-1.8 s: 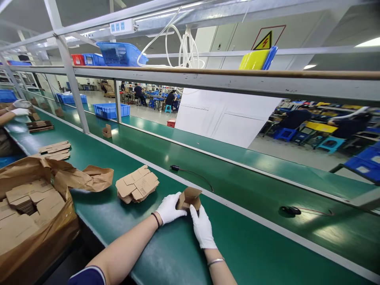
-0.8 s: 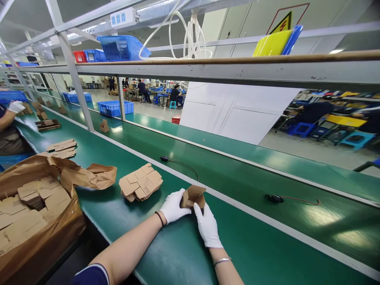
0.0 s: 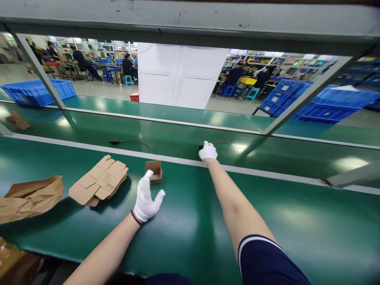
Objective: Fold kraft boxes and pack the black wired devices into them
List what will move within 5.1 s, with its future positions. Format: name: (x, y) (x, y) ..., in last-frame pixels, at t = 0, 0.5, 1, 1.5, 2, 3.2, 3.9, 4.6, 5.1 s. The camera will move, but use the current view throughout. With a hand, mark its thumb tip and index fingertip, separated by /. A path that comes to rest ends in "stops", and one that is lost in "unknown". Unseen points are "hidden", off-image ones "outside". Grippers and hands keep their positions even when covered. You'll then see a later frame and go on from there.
small kraft box: (154, 171) (154, 171) (154, 171) (154, 171) (154, 171) (154, 171) (149, 169) (146, 172) (166, 143)
black wired device: (202, 148) (194, 145) (176, 215) (204, 234) (189, 216) (167, 193) (109, 204) hidden hidden
left hand: (160, 190)/(146, 177) (170, 187)/(168, 174) (159, 176)/(158, 170) (174, 202)/(171, 177) (171, 202)/(162, 172) (159, 188)/(153, 177) (153, 182)/(149, 167) (152, 184)/(145, 165) (111, 162)/(103, 158)
right hand: (202, 149)/(202, 143) (189, 152)/(194, 149) (174, 183)/(172, 181) (174, 177)/(172, 179) (170, 180)/(167, 183) (160, 184)/(155, 180) (150, 177)/(151, 176) (153, 181)/(152, 177) (164, 149)/(166, 143)

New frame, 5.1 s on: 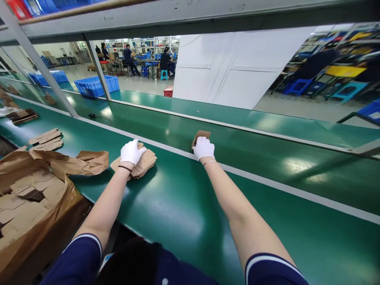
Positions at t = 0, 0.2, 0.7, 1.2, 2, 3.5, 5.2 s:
small kraft box: (201, 139) (117, 117) stops
small kraft box: (141, 157) (151, 154) (182, 179) (176, 168) (182, 174) (198, 160) (198, 160)
left hand: (145, 147)/(138, 144) (153, 142)/(148, 137) (174, 155)/(173, 163) (171, 151)/(175, 151) (179, 166)/(183, 168) (159, 144)/(152, 136) unknown
right hand: (195, 146)/(199, 140) (177, 153)/(179, 143) (198, 159)/(196, 161) (184, 163)/(182, 152) (191, 170)/(184, 167) (171, 163)/(175, 150) unknown

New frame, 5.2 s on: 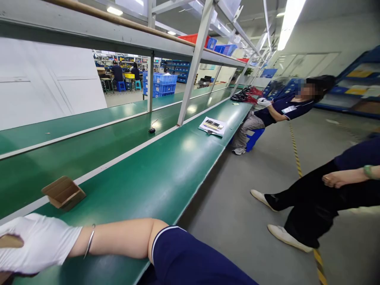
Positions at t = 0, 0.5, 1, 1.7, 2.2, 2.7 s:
small kraft box: hidden outside outside (37, 246) (28, 251) (28, 251)
black wired device: (152, 131) (152, 131) (152, 131) (152, 131) (127, 144) (90, 197)

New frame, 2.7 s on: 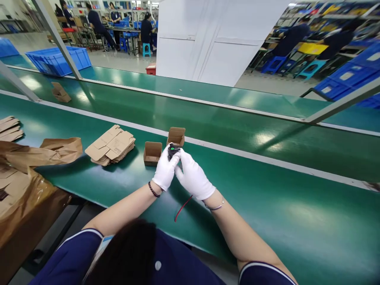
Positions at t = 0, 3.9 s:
left hand: (181, 152)/(177, 144) (158, 156)/(155, 150)

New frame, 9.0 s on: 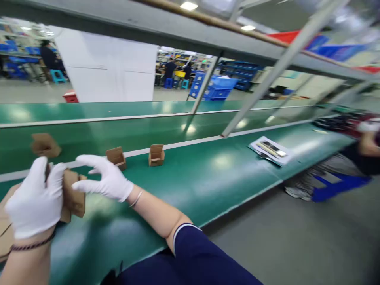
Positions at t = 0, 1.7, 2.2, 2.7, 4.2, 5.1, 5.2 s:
small kraft box: (71, 194) hidden hidden (150, 166) (147, 167) stops
small kraft box: hidden hidden hidden hidden (82, 197) (89, 186) (88, 185)

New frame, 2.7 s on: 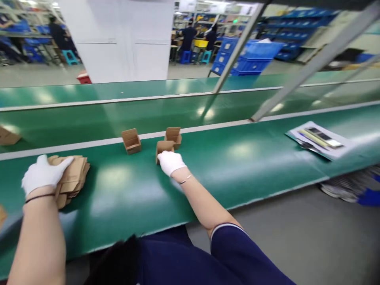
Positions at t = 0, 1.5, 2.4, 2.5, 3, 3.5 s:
small kraft box: hidden (97, 176) (103, 165) (102, 165) (79, 163) (130, 153)
right hand: (161, 160)/(160, 161) (94, 155)/(94, 156) (105, 157)/(103, 162) (107, 155)/(105, 157) (94, 154)/(89, 150) (124, 169)/(127, 169)

